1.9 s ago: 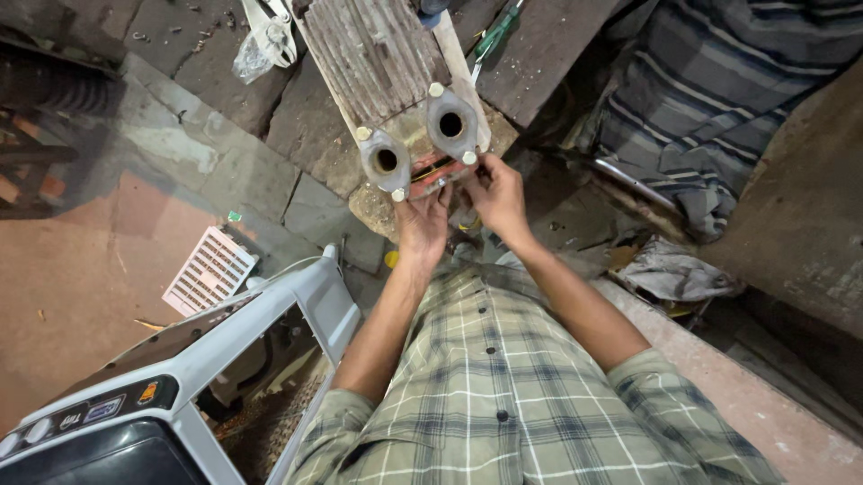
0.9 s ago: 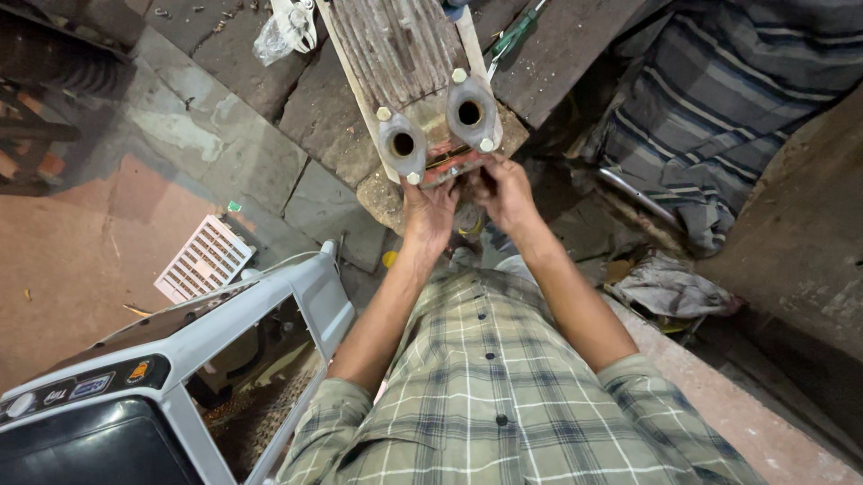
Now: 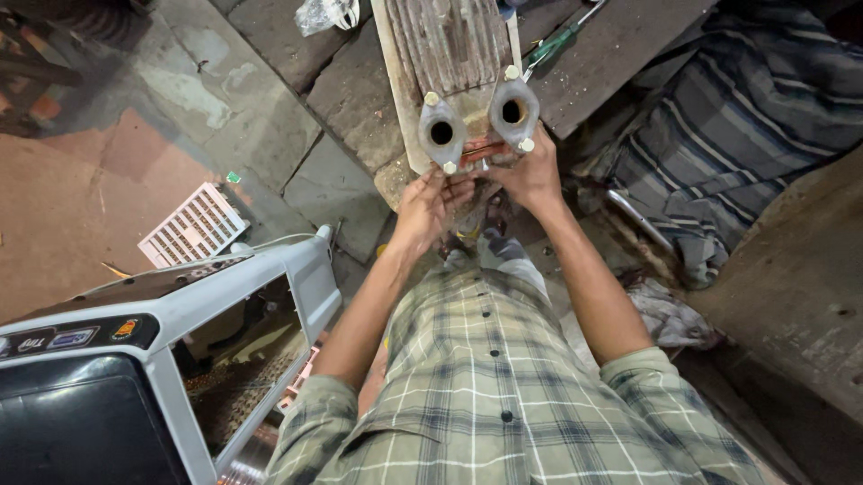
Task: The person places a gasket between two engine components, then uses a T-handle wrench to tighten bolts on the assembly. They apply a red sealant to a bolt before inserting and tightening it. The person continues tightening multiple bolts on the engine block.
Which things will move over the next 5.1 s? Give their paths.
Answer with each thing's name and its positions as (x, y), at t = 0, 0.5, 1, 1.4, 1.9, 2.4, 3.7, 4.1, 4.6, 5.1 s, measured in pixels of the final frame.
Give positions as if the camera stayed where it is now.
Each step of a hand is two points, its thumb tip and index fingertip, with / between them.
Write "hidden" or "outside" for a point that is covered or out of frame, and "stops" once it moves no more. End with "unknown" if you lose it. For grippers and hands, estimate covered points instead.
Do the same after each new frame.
finned pump motor assembly: (458, 70) (458, 70) (458, 70) (458, 70) (458, 70) (458, 70) (453, 64) (433, 58) (425, 85) (426, 68)
white plastic board: (512, 43) (512, 43) (512, 43) (512, 43) (512, 43) (512, 43) (505, 34) (484, 34) (466, 50) (450, 23)
left hand: (439, 169)/(456, 167) (448, 177)/(451, 181) (445, 180)/(444, 183) (440, 181)/(456, 173) (447, 178)/(456, 179) (442, 174)/(452, 172) (460, 187)/(435, 134) (470, 161)/(438, 147) (480, 164)/(450, 158) (447, 162)/(423, 151)
right hand: (479, 172)/(495, 130) (473, 174)/(491, 132) (473, 179)/(494, 135) (475, 177)/(493, 135) (475, 174)/(494, 132) (474, 170)/(491, 127) (454, 177)/(444, 169) (449, 177)/(442, 169) (466, 183)/(467, 170) (434, 155)/(429, 161)

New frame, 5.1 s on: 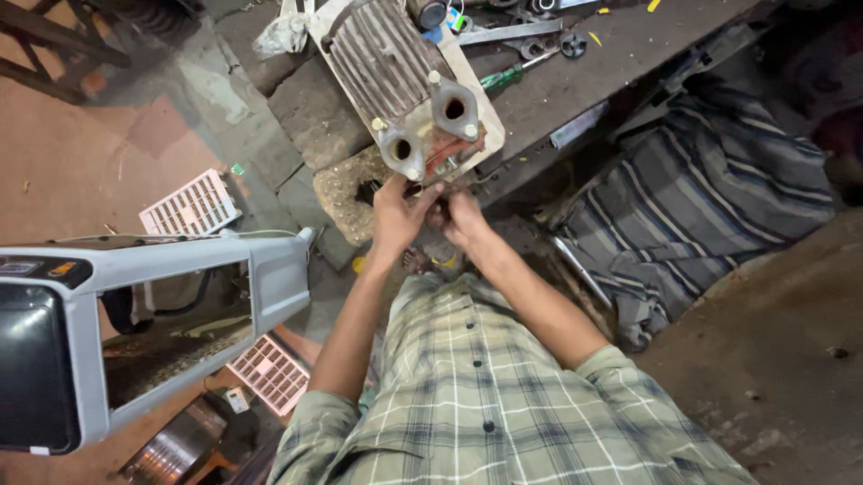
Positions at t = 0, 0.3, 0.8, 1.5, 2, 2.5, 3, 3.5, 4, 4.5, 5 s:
T-handle socket wrench: hidden hidden hidden hidden hidden (558, 26) (563, 19) outside (612, 191) (512, 246) (509, 243)
left hand: (438, 186)/(419, 172) (415, 186)/(412, 184) (415, 181)/(423, 190) (458, 186)/(469, 186) (409, 243)/(415, 223) (391, 282)/(386, 284) (413, 263)/(405, 252) (426, 236)/(426, 228) (445, 197)/(450, 188) (462, 171)/(473, 162) (467, 172)/(479, 158)
right hand: (434, 181)/(427, 185) (423, 183)/(424, 176) (423, 176)/(427, 181) (505, 235)/(498, 240) (575, 141)/(572, 148) (568, 66)/(564, 46) (585, 19)/(581, 4) outside (621, 263)/(611, 247) (538, 304)/(541, 287) (536, 299)/(539, 281)

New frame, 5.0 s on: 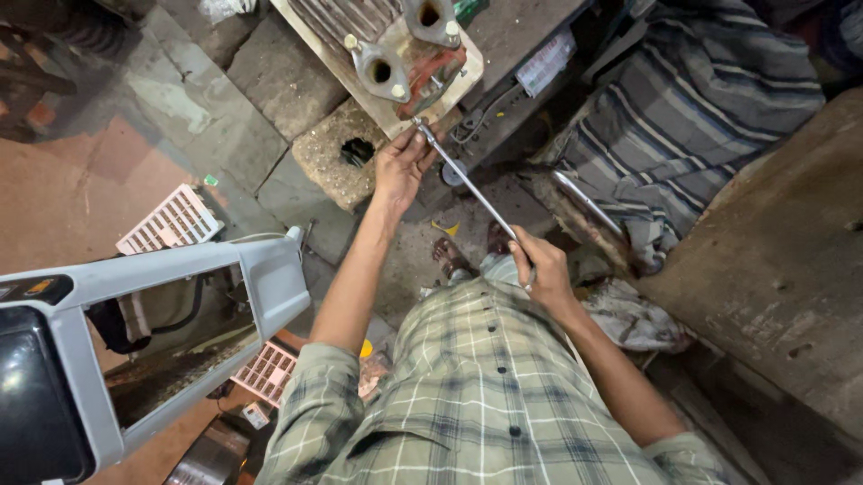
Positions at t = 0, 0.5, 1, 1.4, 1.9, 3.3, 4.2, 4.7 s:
right hand: (512, 244)/(512, 225) (509, 246)/(509, 223) (503, 245)/(505, 223) (515, 233)/(505, 230) (515, 270)/(528, 243) (499, 279)/(532, 247) (536, 259)/(540, 250) (506, 270)/(531, 241)

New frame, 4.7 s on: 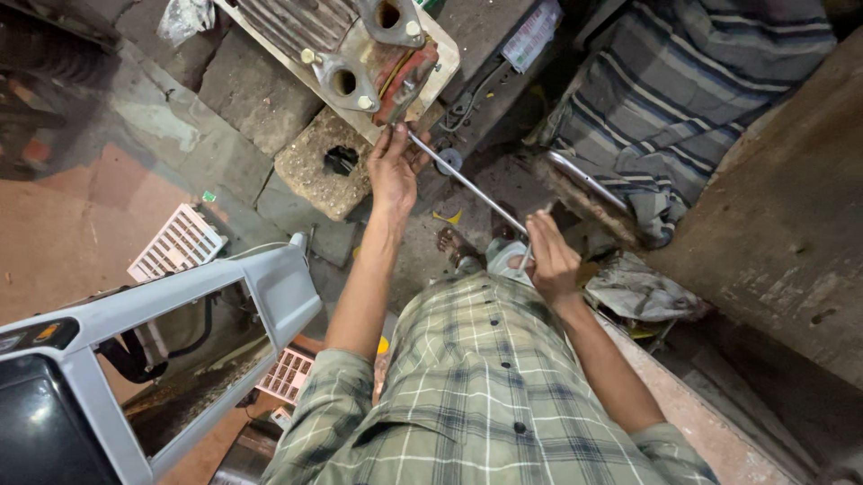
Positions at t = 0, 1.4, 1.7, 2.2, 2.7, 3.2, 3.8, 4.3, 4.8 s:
T-handle socket wrench: (472, 189) (474, 196) (466, 189) (467, 190) (467, 189) (503, 172) (486, 153) (483, 146) (490, 156)
left hand: (399, 125)/(405, 116) (395, 130)/(401, 123) (390, 136)/(398, 128) (394, 128)/(400, 121) (396, 131)/(402, 124) (438, 116)/(435, 100) (423, 101)/(420, 80) (422, 99)/(422, 78) (437, 105)/(443, 84)
right hand: (509, 255)/(532, 222) (513, 251)/(537, 222) (532, 235)/(522, 234) (530, 243)/(529, 228) (516, 242)/(515, 229) (551, 217)/(549, 201) (536, 203)/(536, 184) (533, 195)/(536, 176) (537, 187)/(519, 199)

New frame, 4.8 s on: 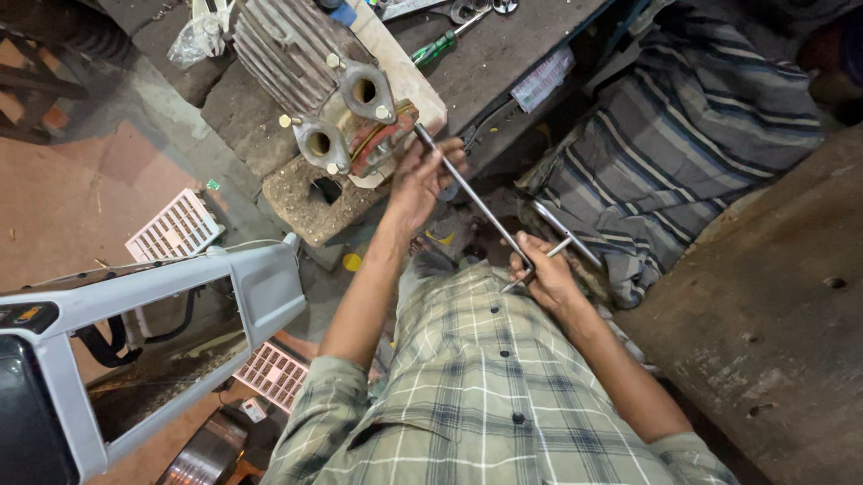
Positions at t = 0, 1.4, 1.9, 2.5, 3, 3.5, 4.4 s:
left hand: (432, 147)/(441, 127) (445, 170)/(451, 164) (452, 170)/(456, 165) (458, 172)/(465, 163) (462, 170)/(465, 163) (462, 170)/(466, 165) (459, 159)/(454, 141)
right hand: (520, 233)/(503, 241) (515, 280)/(522, 257) (544, 253)/(518, 271) (523, 276)/(546, 249) (571, 255)/(545, 259) (520, 287)/(552, 254) (520, 276)/(546, 255)

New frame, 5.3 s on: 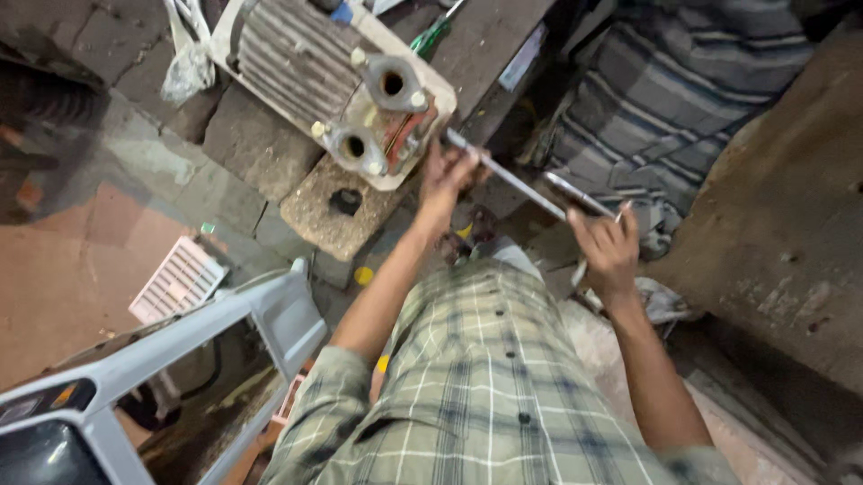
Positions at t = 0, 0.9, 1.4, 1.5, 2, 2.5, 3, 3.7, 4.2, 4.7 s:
T-handle socket wrench: (515, 183) (485, 206) (489, 197) (490, 196) (485, 213) (500, 210) (497, 203) stops
left hand: (473, 156)/(445, 117) (442, 166)/(435, 134) (439, 164)/(435, 135) (435, 163)/(434, 136) (426, 164)/(434, 139) (438, 161)/(443, 158) (475, 184)/(478, 177) (472, 193)/(476, 174) (475, 193)/(481, 183) (475, 193)/(483, 181)
right hand: (582, 237)/(570, 213) (549, 271)/(545, 248) (560, 253)/(553, 229) (559, 245)/(550, 225) (552, 244)/(532, 250) (570, 271)/(574, 252) (586, 277)/(608, 258) (578, 261)/(576, 272) (558, 287)/(590, 257) (598, 235)/(564, 257)

